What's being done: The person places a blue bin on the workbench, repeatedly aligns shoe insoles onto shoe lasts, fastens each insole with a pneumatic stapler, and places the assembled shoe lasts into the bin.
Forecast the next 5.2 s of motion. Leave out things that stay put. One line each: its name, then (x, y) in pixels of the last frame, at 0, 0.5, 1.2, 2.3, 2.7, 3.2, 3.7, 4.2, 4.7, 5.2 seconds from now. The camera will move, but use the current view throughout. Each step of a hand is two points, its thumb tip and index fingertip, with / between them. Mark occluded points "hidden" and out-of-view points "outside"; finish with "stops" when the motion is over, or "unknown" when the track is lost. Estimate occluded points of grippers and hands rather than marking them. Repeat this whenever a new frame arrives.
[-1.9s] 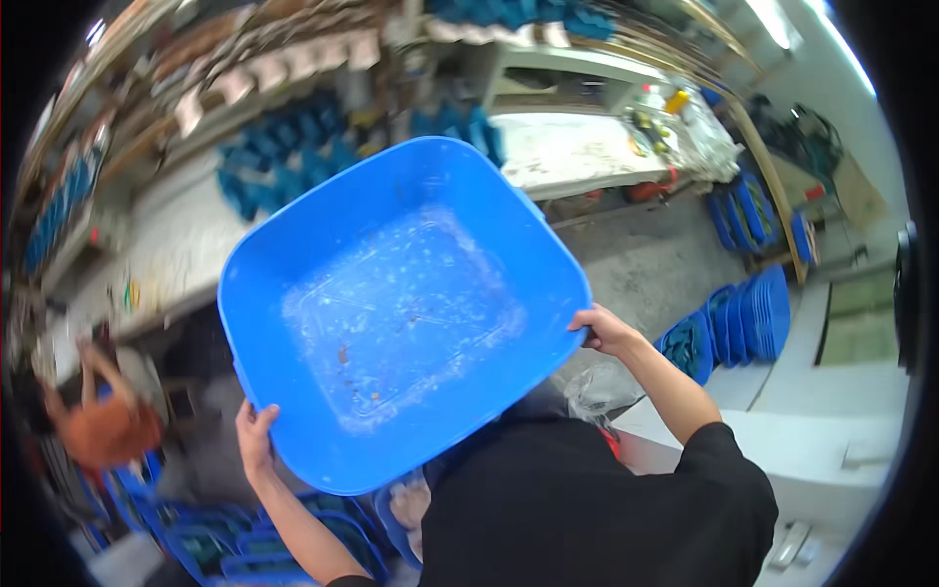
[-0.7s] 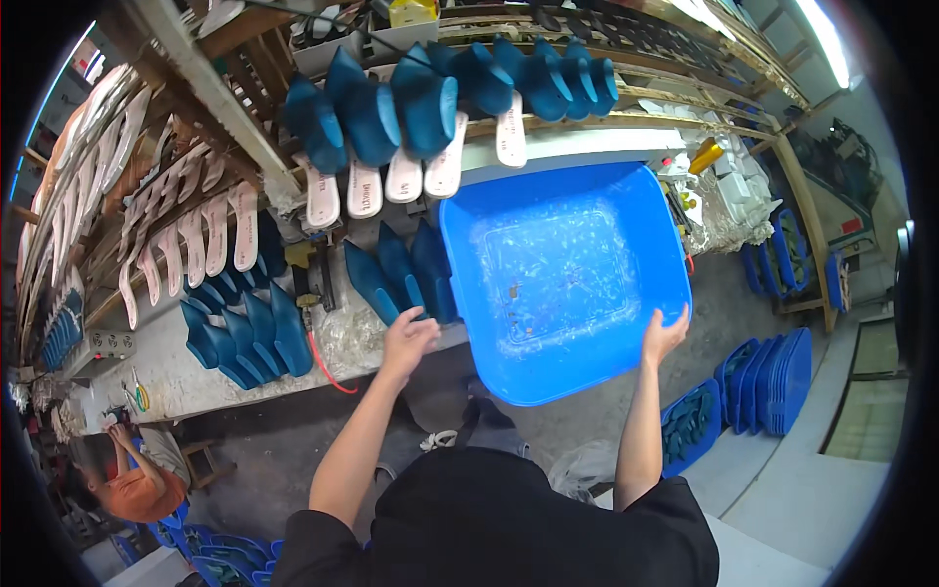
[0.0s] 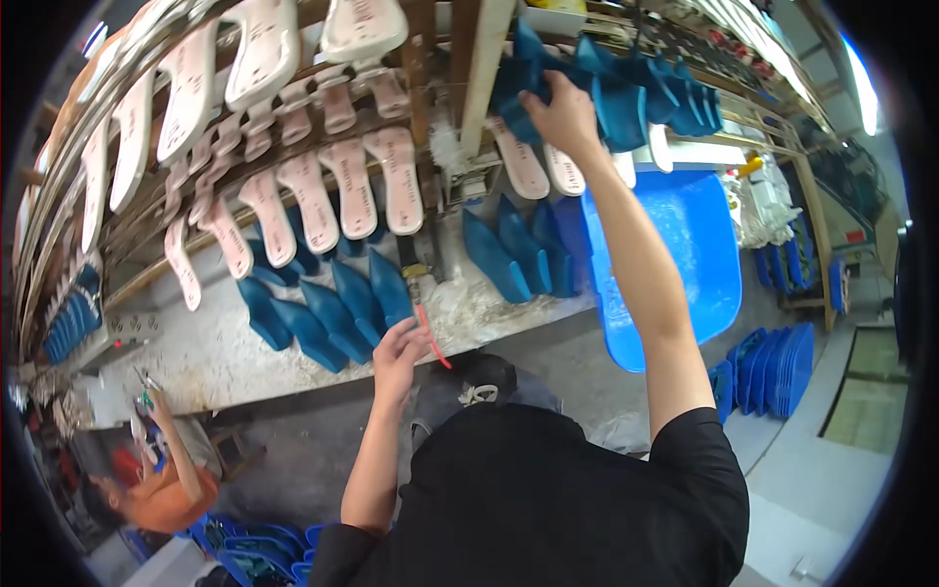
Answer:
yellow pneumatic stapler: (417, 252) (417, 252) (417, 252) (417, 252) (417, 252) (412, 232) (382, 344) (415, 243) (454, 231) hidden
teal shoe last: (525, 91) (515, 266) (334, 357) (458, 394) (408, 390) (359, 404) (357, 375) (365, 380) (477, 320) (675, 235)
pale pink insole: (398, 179) (398, 179) (391, 158) (451, 355) (397, 364) (341, 377) (327, 342) (351, 350) (488, 296) (685, 220)
left hand: (419, 335)/(413, 319) (430, 318)/(427, 274) (267, 330)/(280, 314) (394, 322)/(406, 321) (321, 326)/(335, 327) (269, 349)/(281, 345) (298, 312)/(305, 312) (305, 315)/(311, 314) (429, 256)/(444, 261) (513, 256)/(483, 243)
right hand: (522, 95)/(548, 74) (582, 279)/(554, 276) (374, 201)/(404, 149) (477, 409)/(482, 336) (444, 371)/(426, 320) (394, 248)/(414, 237) (385, 369)/(383, 365) (409, 271)/(432, 244) (514, 333)/(525, 306) (685, 236)/(680, 242)

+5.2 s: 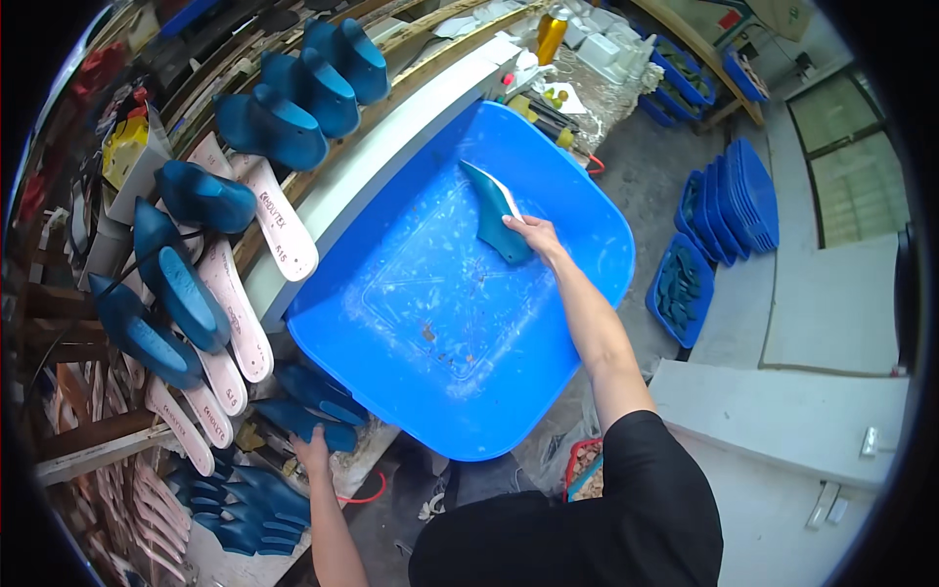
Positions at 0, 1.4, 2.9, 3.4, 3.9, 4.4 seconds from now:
yellow pneumatic stapler: hidden hidden (255, 451) outside (273, 442) (283, 440)
teal shoe last: (304, 424) outside outside outside outside (354, 477)
pale pink insole: (496, 191) (495, 226) stops
pale pink insole: hidden (209, 576) outside outside (281, 578) (336, 458)
left hand: (315, 419)/(289, 419) outside outside (222, 586)/(230, 583) (232, 570)/(239, 570) (251, 474)/(277, 442)
right hand: (505, 218)/(510, 219) outside/(224, 584) (263, 469)/(264, 444) outside (294, 460)/(277, 427) (386, 502)/(378, 451)

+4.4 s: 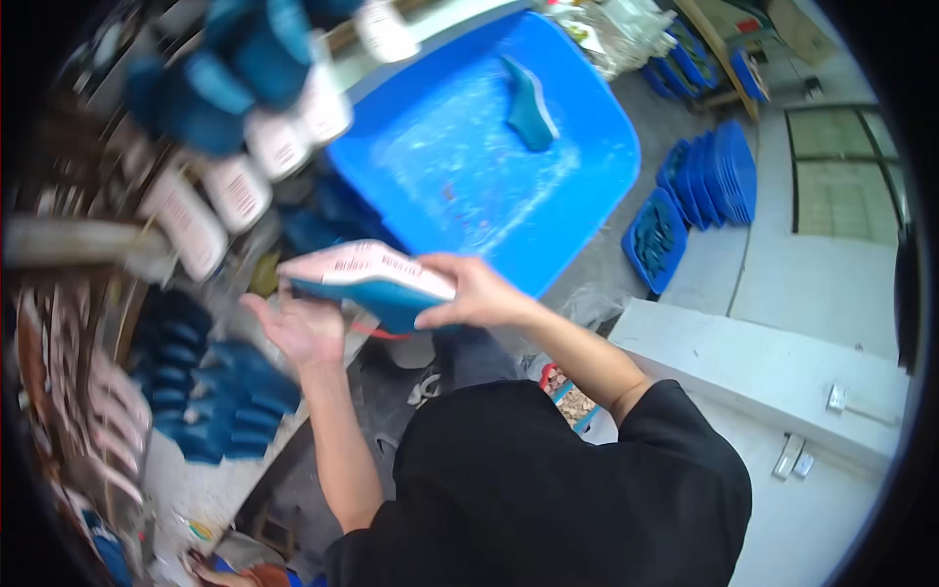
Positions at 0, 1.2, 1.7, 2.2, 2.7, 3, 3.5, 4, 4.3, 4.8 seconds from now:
yellow pneumatic stapler: (268, 274) (268, 274) (268, 274) (268, 274) (268, 274) (274, 287) (244, 417) (292, 292) (282, 269) (295, 259)
teal shoe last: (379, 301) (506, 126) stops
teal shoe last: (315, 230) (205, 529) (215, 506) (256, 496) (257, 517) (269, 474) (250, 487) (253, 491) (277, 448) (473, 158)
pale pink insole: (367, 267) (518, 113) stops
pale pink insole: (130, 425) (130, 425) (137, 433) (241, 438) (245, 454) (246, 455) (223, 474) (227, 477) (256, 430) (480, 131)
left hand: (248, 292)/(289, 256) (173, 543)/(174, 537) (169, 503)/(173, 494) (156, 454)/(174, 439) (166, 470)/(183, 459) (178, 456)/(188, 452) (177, 469)/(190, 463) (179, 462)/(192, 459) (193, 426)/(207, 419) (357, 201)/(356, 213)
right hand: (423, 321)/(419, 261) (187, 499)/(142, 450) (193, 496)/(164, 433) (315, 468)/(277, 389) (320, 470)/(281, 394) (275, 320)/(283, 263) (251, 458)/(246, 448) (275, 332)/(280, 314) (298, 296)/(292, 258) (488, 182)/(493, 162)

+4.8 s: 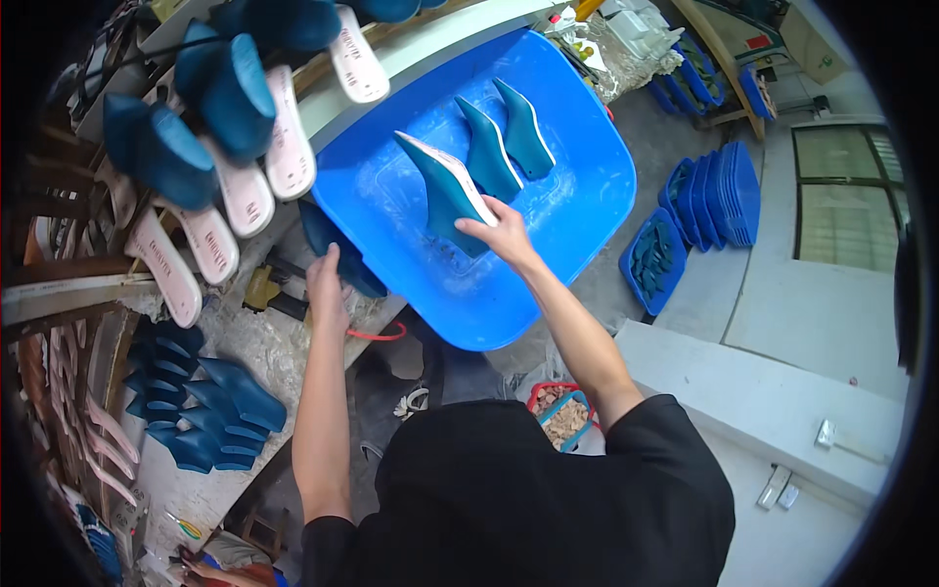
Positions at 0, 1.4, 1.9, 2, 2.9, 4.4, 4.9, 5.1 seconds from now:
teal shoe last: (337, 249) (221, 527) (251, 509) (275, 514) (272, 483) (373, 299) (400, 226) (403, 233)
pale pink insole: hidden (119, 426) (236, 456) (254, 457) (249, 462) (356, 257) (406, 200) (415, 215)
pale pink insole: (114, 468) (114, 468) (114, 468) (114, 468) (114, 468) hidden (118, 476) (180, 452)
left hand: (330, 244)/(333, 252) (185, 548)/(181, 542) (160, 504)/(171, 491) (171, 501)/(181, 487) (177, 471)/(182, 467) (178, 376)/(204, 332) (140, 507)/(139, 493) (239, 502)/(241, 503)
right hand: (459, 226)/(468, 201) (147, 482)/(116, 439) (281, 517)/(252, 451) (297, 513)/(267, 444) (273, 326)/(275, 279) (381, 344)/(385, 290) (412, 234)/(437, 203) (243, 483)/(216, 429)

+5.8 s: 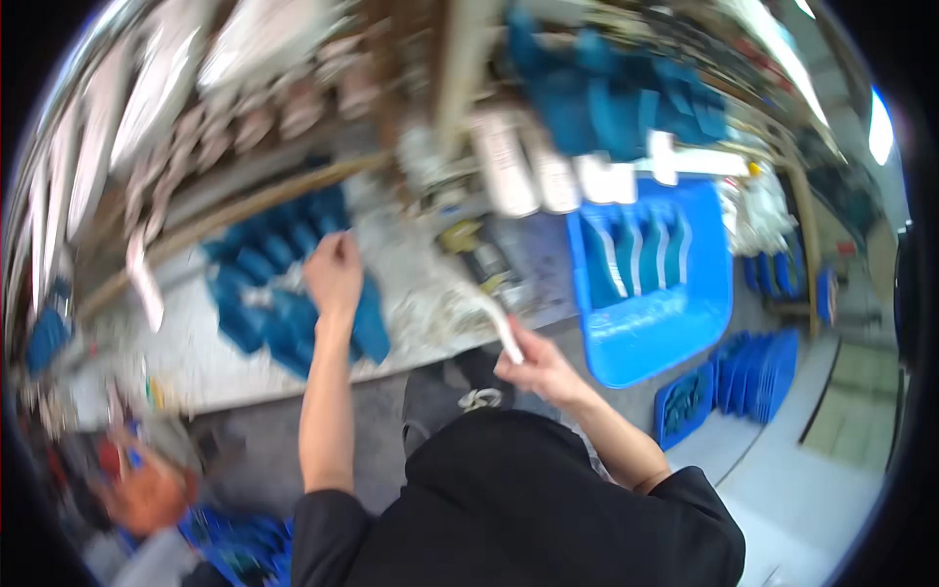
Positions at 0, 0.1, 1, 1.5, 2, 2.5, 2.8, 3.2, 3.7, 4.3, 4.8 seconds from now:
yellow pneumatic stapler: (478, 252) (478, 252) (478, 252) (478, 252) (478, 252) (456, 292) (407, 358) (489, 237) (496, 240) stops
teal shoe last: (558, 91) (558, 91) (508, 298) (396, 473) (365, 414) (361, 402) (364, 389) (386, 391) (583, 324) (699, 235) (697, 242)
teal shoe last: (616, 106) (616, 106) (616, 106) (616, 106) (616, 106) (616, 106) (616, 106) (616, 106) (616, 106) (641, 76) (491, 260)
pale pink insole: (489, 311) (525, 303) (534, 243) (401, 404) (354, 384) (340, 371) (346, 354) (375, 359) (588, 288) (710, 227) (707, 237)
left hand: (353, 237)/(347, 238) (412, 224)/(404, 220) (492, 342)/(478, 285) (291, 412)/(322, 408) (255, 346)/(269, 348) (260, 334)/(277, 335) (287, 315)/(304, 320) (304, 308)/(319, 313) (584, 234)/(584, 216) (659, 114)/(665, 60) (442, 318)/(406, 280)
right hand: (501, 369)/(493, 327) (555, 375)/(542, 321) (571, 373)/(549, 282) (420, 461)/(432, 380) (452, 287)/(466, 253) (446, 308)/(442, 301) (404, 385)/(394, 368) (480, 254)/(498, 223) (631, 346)/(646, 293) (715, 243)/(735, 242) (537, 347)/(531, 251)

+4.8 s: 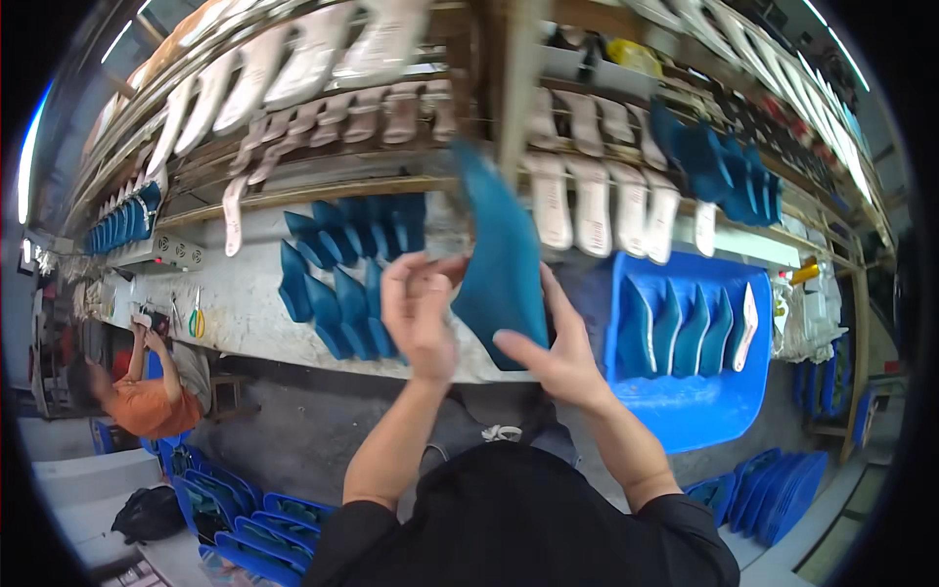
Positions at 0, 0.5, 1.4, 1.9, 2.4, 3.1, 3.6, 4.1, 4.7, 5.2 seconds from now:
yellow pneumatic stapler: (538, 289) (538, 289) (538, 289) (538, 289) (533, 284) (457, 345) (539, 312) (539, 312) (539, 312) hidden
teal shoe last: (499, 264) (309, 315) (436, 378) (531, 428) (425, 383) (398, 360) (449, 367) (722, 331) (712, 325) (712, 325)
teal shoe last: (697, 156) (697, 156) (697, 156) (697, 156) (697, 156) (697, 156) (697, 156) (697, 156) (723, 205) (344, 332)
pale pink insole: (442, 112) (446, 174) (460, 347) (537, 386) (432, 352) (382, 317) (461, 337) (735, 323) (723, 314) (723, 314)
left hand: (440, 281)/(424, 251) (244, 271)/(254, 259) (399, 278)/(432, 296) (502, 330)/(528, 339) (366, 289)/(380, 294) (351, 274)/(366, 283) (404, 278)/(416, 287) (710, 266)/(710, 250) (742, 232)/(725, 204) (265, 283)/(273, 283)
right hand: (509, 326)/(527, 257) (428, 129)/(441, 118) (462, 415)/(494, 363) (537, 441)/(565, 378) (519, 305)/(548, 282) (433, 344)/(430, 335) (530, 306)/(558, 282) (724, 346)/(742, 342) (759, 269)/(748, 238) (376, 177)/(402, 144)

